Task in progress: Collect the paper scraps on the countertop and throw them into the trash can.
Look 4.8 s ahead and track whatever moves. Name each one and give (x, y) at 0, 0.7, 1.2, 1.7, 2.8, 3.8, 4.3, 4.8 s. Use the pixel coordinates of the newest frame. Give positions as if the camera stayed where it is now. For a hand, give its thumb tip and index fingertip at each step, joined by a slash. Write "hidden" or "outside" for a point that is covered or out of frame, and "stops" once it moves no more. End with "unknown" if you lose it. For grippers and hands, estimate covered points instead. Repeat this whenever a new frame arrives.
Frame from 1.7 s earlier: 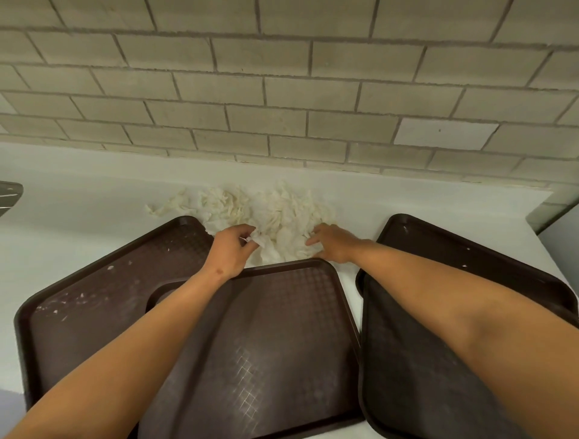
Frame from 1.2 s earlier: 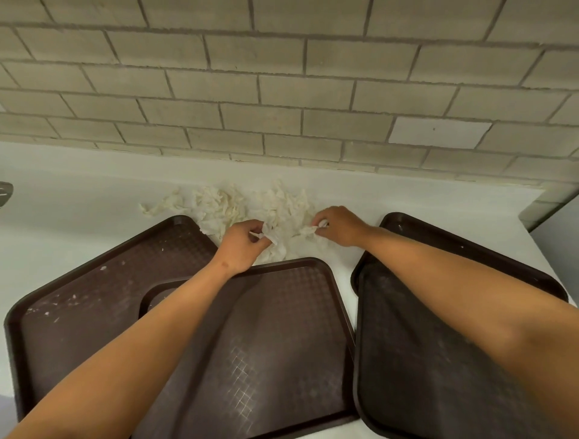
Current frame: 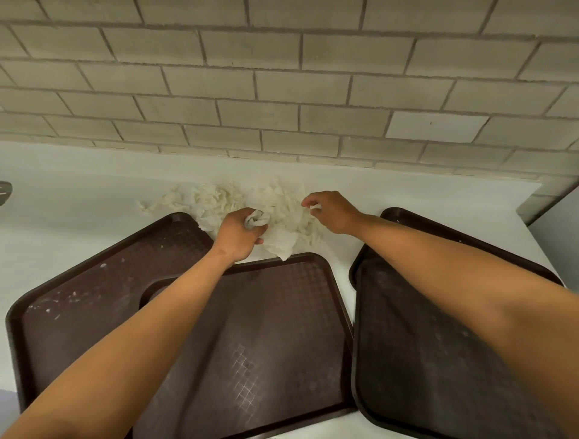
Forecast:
twisted white paper scrap: (279, 237) (277, 245) (283, 235) (290, 231) (357, 233) outside outside outside
left hand: (264, 224)/(265, 222) (265, 233)/(266, 229) (272, 221)/(275, 216) (279, 216)/(284, 211) (327, 218)/(331, 208) outside outside outside
right hand: (314, 211)/(305, 206) (330, 234)/(319, 235) (324, 212)/(322, 193) (326, 238)/(321, 233) (410, 224)/(405, 213) outside outside outside

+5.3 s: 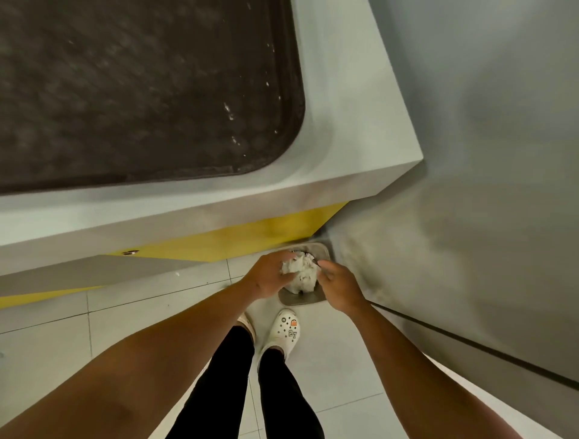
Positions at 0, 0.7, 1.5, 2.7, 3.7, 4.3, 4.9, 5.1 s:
left hand: (294, 276)/(294, 258) (80, 323)/(94, 286) unknown
right hand: (319, 275)/(317, 267) (118, 353)/(119, 282) unknown

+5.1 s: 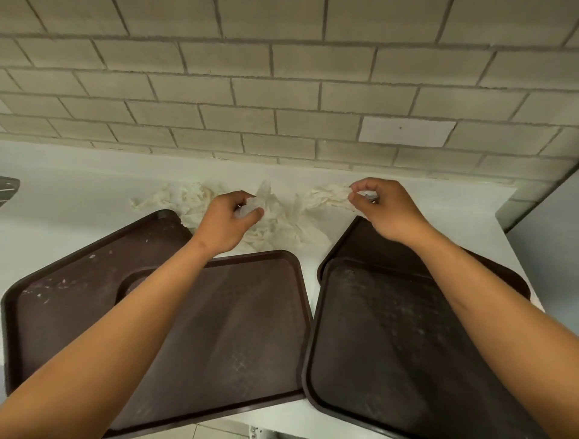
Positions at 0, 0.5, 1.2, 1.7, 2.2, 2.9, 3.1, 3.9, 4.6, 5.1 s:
wide crumpled white tissue: (297, 201) (328, 256) (394, 379) outside outside outside outside outside hidden hidden
left hand: (261, 209)/(260, 209) (284, 261)/(286, 261) (333, 375)/(342, 369) outside outside outside outside outside outside (246, 373)/(254, 353)
right hand: (350, 193)/(347, 191) (379, 255)/(374, 249) (475, 403)/(472, 411) outside outside outside outside outside outside (298, 388)/(291, 355)

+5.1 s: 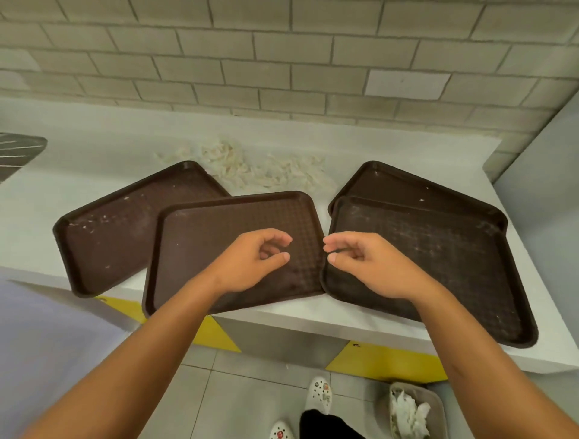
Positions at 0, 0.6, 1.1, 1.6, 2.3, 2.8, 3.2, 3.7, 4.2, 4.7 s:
ragged white paper scrap: hidden (295, 162) (295, 162) (295, 162) (297, 151) (277, 163) (278, 169) (289, 164) (304, 155) (304, 177)
left hand: (286, 256)/(291, 244) (279, 188)/(282, 184) (281, 168)/(282, 166) (288, 162)/(291, 159) (291, 140)/(299, 145) (266, 148)/(266, 147) (264, 156)/(258, 151) (268, 160)/(268, 155) (278, 161)/(276, 152) (270, 181)/(268, 172)
right hand: (331, 256)/(323, 240) (320, 181)/(318, 170) (303, 186)/(314, 170) (317, 173)/(314, 167) (295, 150)/(294, 147) (291, 165)/(292, 161) (300, 180)/(298, 180) (318, 154)/(316, 155) (338, 137)/(332, 141) (351, 164)/(342, 166)

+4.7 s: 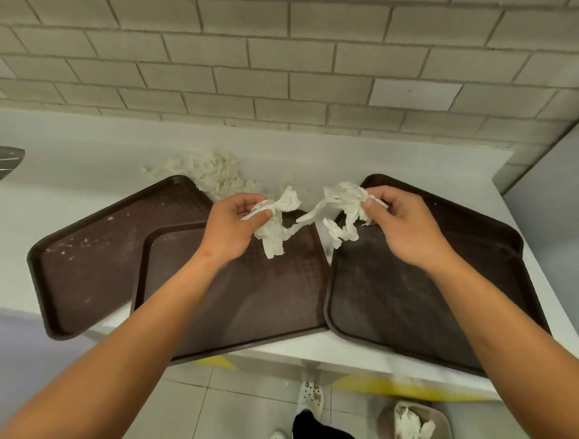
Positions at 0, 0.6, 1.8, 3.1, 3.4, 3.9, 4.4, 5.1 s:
ragged white paper scrap: (309, 215) (387, 333) outside outside hidden hidden hidden hidden
left hand: (270, 213)/(267, 203) (316, 297)/(314, 280) outside outside/(452, 427) (385, 403)/(389, 386) (312, 291)/(314, 278) (273, 225)/(273, 219) (256, 207)/(266, 190)
right hand: (364, 198)/(352, 199) (446, 306)/(429, 304) outside outside/(485, 420) (461, 383)/(442, 363) (388, 266)/(374, 254) (331, 212)/(322, 201) (304, 214)/(303, 193)

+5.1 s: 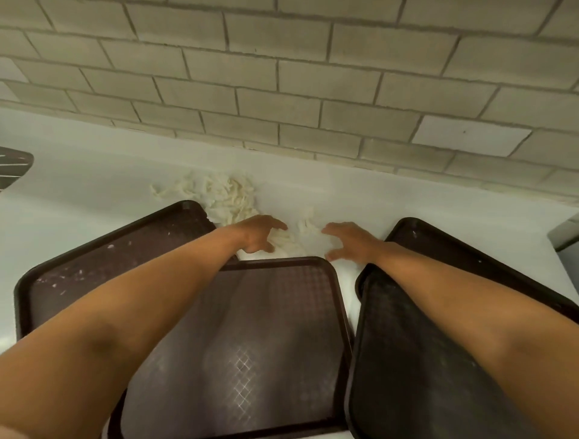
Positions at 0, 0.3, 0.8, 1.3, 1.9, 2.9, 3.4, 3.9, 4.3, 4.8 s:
curled white paper strip: (283, 242) (283, 242) (279, 224) (284, 232) (283, 226) (278, 228) (301, 229) (361, 300) (402, 382) outside
small white paper scrap: (309, 228) (309, 228) (305, 226) (310, 234) (315, 230) (322, 235) (341, 246) (385, 287) (424, 343) outside
left hand: (271, 248)/(284, 226) (281, 247)/(285, 231) (273, 224)/(268, 226) (285, 240)/(286, 220) (277, 227)/(276, 213) (270, 230)/(272, 227) (292, 229)/(295, 224) (333, 285)/(335, 277) (359, 342)/(365, 333) outside
right hand: (325, 259)/(325, 231) (325, 235)/(326, 230) (300, 255)/(307, 227) (315, 255)/(309, 230) (318, 228)/(321, 225) (323, 233)/(318, 226) (333, 227)/(329, 215) (386, 278)/(385, 262) (430, 343)/(430, 328) outside

